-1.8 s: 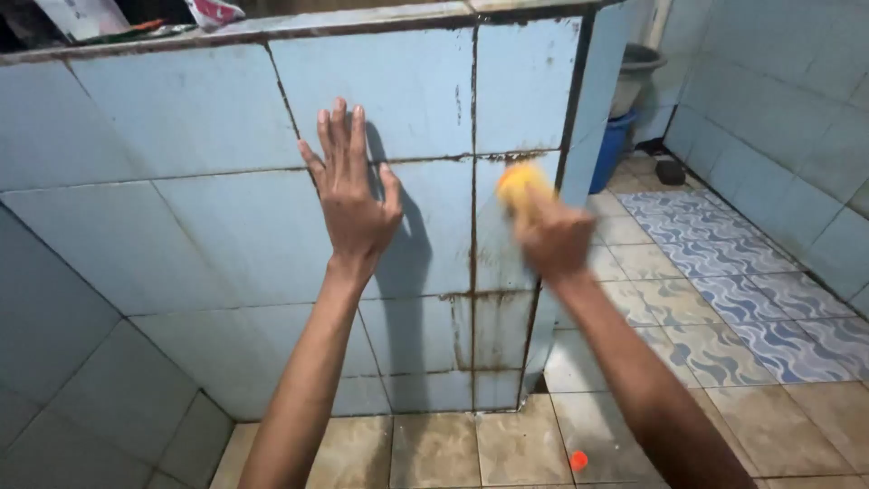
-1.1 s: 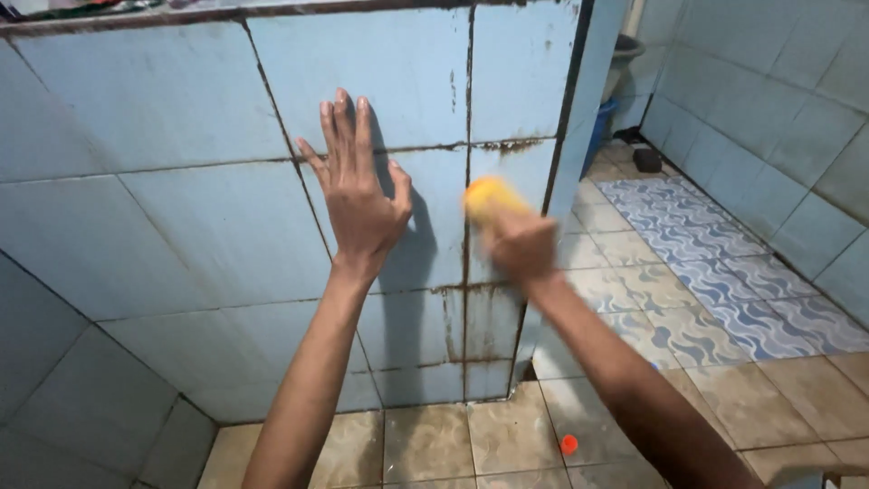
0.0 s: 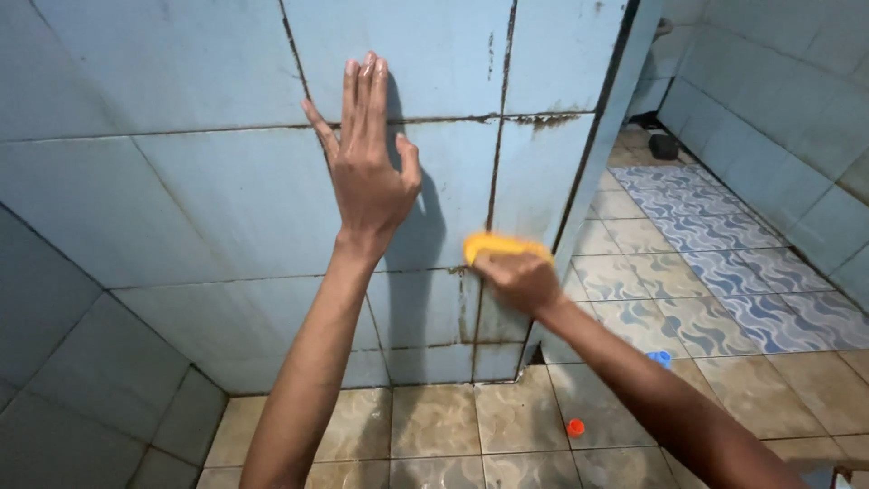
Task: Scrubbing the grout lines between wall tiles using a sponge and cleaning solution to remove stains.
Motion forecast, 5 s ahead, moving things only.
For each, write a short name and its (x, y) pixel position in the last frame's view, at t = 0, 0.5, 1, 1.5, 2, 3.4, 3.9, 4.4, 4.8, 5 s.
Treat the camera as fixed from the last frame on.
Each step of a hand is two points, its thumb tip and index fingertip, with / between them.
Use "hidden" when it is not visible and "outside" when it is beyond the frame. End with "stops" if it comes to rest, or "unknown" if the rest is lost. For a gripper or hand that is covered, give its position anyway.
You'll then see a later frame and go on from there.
yellow scrub brush: (508, 250) (474, 248) (599, 34) outside (607, 55) (527, 73) (479, 68) outside outside (499, 46)
left hand: (398, 136)/(381, 69) (382, 149)/(380, 66) (375, 152)/(371, 68) (380, 147)/(373, 73) (377, 146)/(370, 69) (416, 144)/(411, 69) (421, 148)/(408, 69) (420, 154)/(410, 74) stops
right hand: (471, 266)/(481, 262) (435, 260)/(449, 259) (604, 7)/(608, 9) outside (603, 42)/(608, 35) (502, 94)/(526, 103) (451, 86)/(462, 92) outside (511, 17)/(520, 8) (483, 71)/(491, 72)

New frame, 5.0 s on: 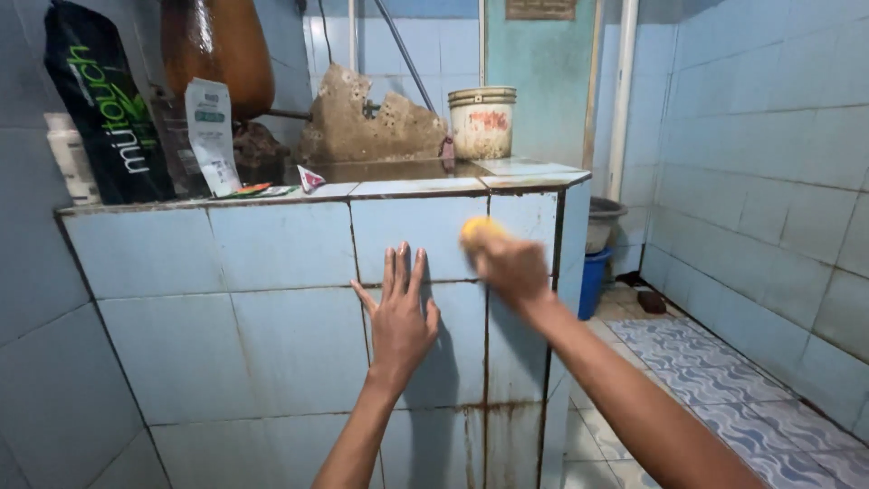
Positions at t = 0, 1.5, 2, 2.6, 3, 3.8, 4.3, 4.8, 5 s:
yellow scrub brush: (482, 235) (493, 202) (505, 190) (484, 217) (499, 201) (507, 194) (527, 237) (615, 353) (665, 392)
left hand: (428, 305)/(424, 250) (428, 305)/(424, 251) (427, 306)/(424, 251) (428, 307)/(424, 252) (431, 308)/(425, 252) (443, 296)/(426, 241) (440, 308)/(429, 251) (538, 396)/(548, 371) (573, 471)/(576, 451)
right hand: (473, 249)/(478, 250) (478, 210)/(495, 222) (492, 189)/(512, 200) (468, 234)/(484, 239) (488, 197)/(505, 216) (493, 192)/(513, 204) (516, 234)/(535, 248) (605, 326)/(617, 338) (645, 362)/(656, 370)

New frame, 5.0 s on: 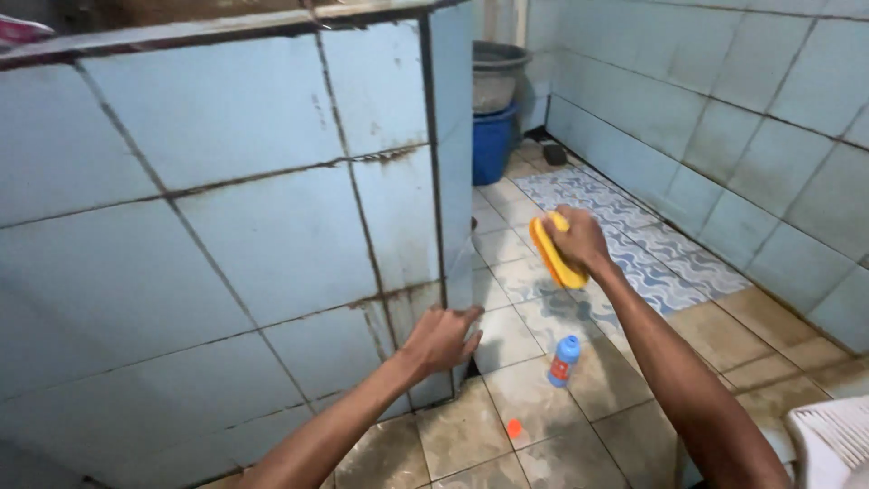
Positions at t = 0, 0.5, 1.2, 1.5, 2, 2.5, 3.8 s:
yellow scrub brush: (557, 251) (583, 415) (562, 422) (566, 416) stops
blue cleaner bottle: (563, 361) (563, 361) (563, 361) (562, 353) (558, 356) (497, 315) (386, 328)
orange bottle cap: (515, 429) (515, 429) (515, 429) (503, 413) (493, 392) (442, 331) (378, 334)
left hand: (478, 333)/(481, 314) (507, 399)/(498, 398) (514, 439)/(512, 426) (505, 419)/(501, 408) (497, 404)/(492, 389) (447, 346)/(442, 321) (392, 347)/(387, 322)
right hand: (542, 219)/(552, 225) (556, 407)/(555, 402) (541, 417)/(540, 409) (551, 388)/(566, 376) (552, 356)/(552, 362) (489, 316)/(491, 297) (433, 334)/(415, 303)

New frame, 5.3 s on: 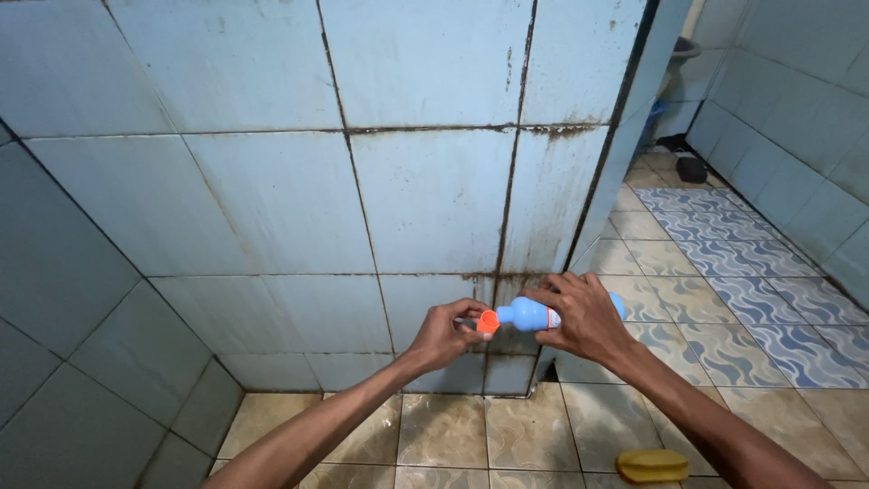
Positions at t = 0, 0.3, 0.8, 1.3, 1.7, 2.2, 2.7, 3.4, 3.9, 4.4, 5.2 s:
blue cleaner bottle: (559, 312) (561, 312) (542, 312) (573, 370) (598, 376) (593, 375) (593, 377) (590, 379) stops
orange bottle cap: (487, 322) (486, 321) (486, 316) (496, 216) (471, 20) outside outside (599, 19) (553, 138) (563, 145) (598, 119)
left hand: (493, 337)/(490, 312) (492, 337)/(490, 313) (491, 332)/(488, 306) (504, 237)/(486, 203) (484, 28)/(471, 11) outside outside (604, 20)/(597, 32) (550, 140)/(535, 155) (562, 140)/(572, 128) (604, 117)/(607, 106)
right hand: (542, 332)/(525, 297) (542, 330)/(524, 298) (537, 333)/(524, 294) (566, 374)/(561, 351) (587, 379)/(593, 364) (584, 377)/(585, 363) (584, 379)/(584, 366) (582, 381)/(579, 365) (583, 384)/(582, 370) stops

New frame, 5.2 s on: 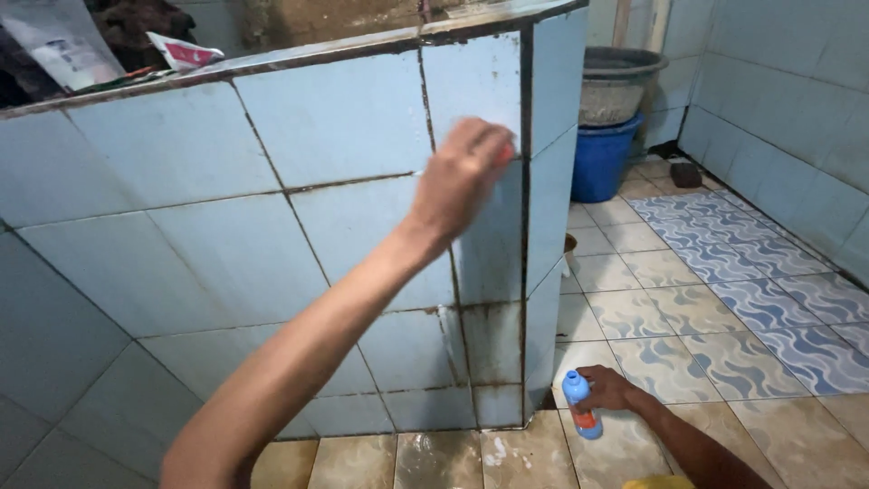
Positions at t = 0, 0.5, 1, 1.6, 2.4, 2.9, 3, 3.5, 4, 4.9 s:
yellow scrub brush: (659, 484) (659, 484) (659, 484) (659, 484) (659, 484) (659, 484) (659, 484) (659, 484) (659, 484) outside
blue cleaner bottle: (581, 405) (585, 405) (582, 405) (577, 407) (571, 410) (574, 414) (574, 414) (584, 397) (598, 396) (583, 414)
orange bottle cap: (506, 152) (451, 170) (420, 176) (492, 302) (447, 225) (464, 284) (462, 289) (512, 414) outside outside
left hand: (512, 150)/(512, 140) (457, 167)/(455, 154) (421, 171)/(420, 161) (484, 309)/(495, 286) (460, 227)/(461, 215) (458, 297)/(468, 286) (468, 303)/(471, 299) (522, 431)/(520, 406) outside/(547, 481) (529, 477)/(546, 443)
right hand: (574, 411)/(572, 395) (576, 411)/(570, 386) (575, 411)/(572, 392) (583, 409)/(576, 392) (580, 413)/(577, 396) (587, 422)/(579, 404) (583, 426)/(576, 396) (596, 416)/(597, 389) (610, 417)/(611, 400) outside/(618, 488)

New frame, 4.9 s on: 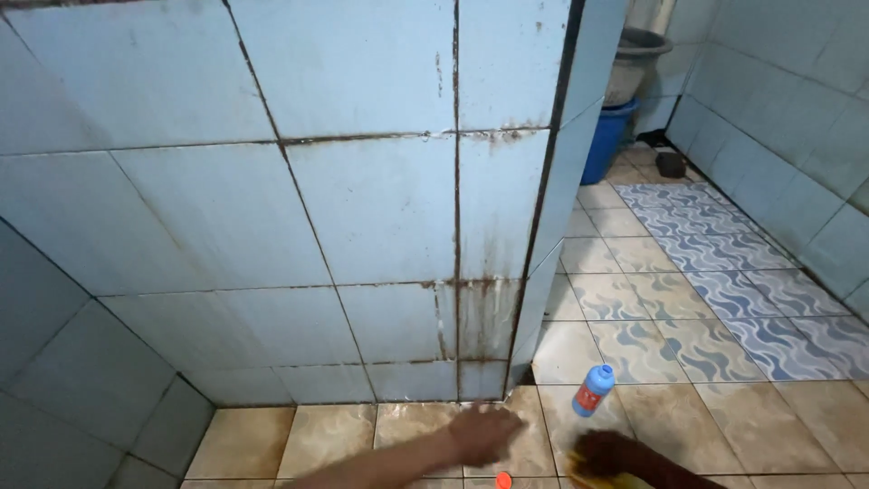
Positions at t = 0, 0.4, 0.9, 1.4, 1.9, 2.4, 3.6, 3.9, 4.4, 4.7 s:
yellow scrub brush: (597, 473) (517, 242) (486, 191) (542, 138) (519, 134) (475, 148) (493, 171) (445, 231) (485, 179) (458, 206)
left hand: (508, 455)/(526, 423) (460, 316)/(459, 301) (452, 334)/(445, 314) (445, 329)/(442, 305) (448, 322)/(447, 297) (432, 293)/(429, 273) (400, 285)/(404, 261) (409, 283)/(408, 260) (417, 291)/(417, 269) (419, 284)/(418, 260)
right hand: (577, 472)/(585, 463) (521, 228)/(533, 246) (481, 197)/(503, 192) (552, 123)/(555, 149) (521, 119)/(532, 141) (478, 141)/(494, 158) (505, 171)/(524, 189) (449, 238)/(473, 250) (494, 188)/(515, 207) (472, 217)/(484, 227)

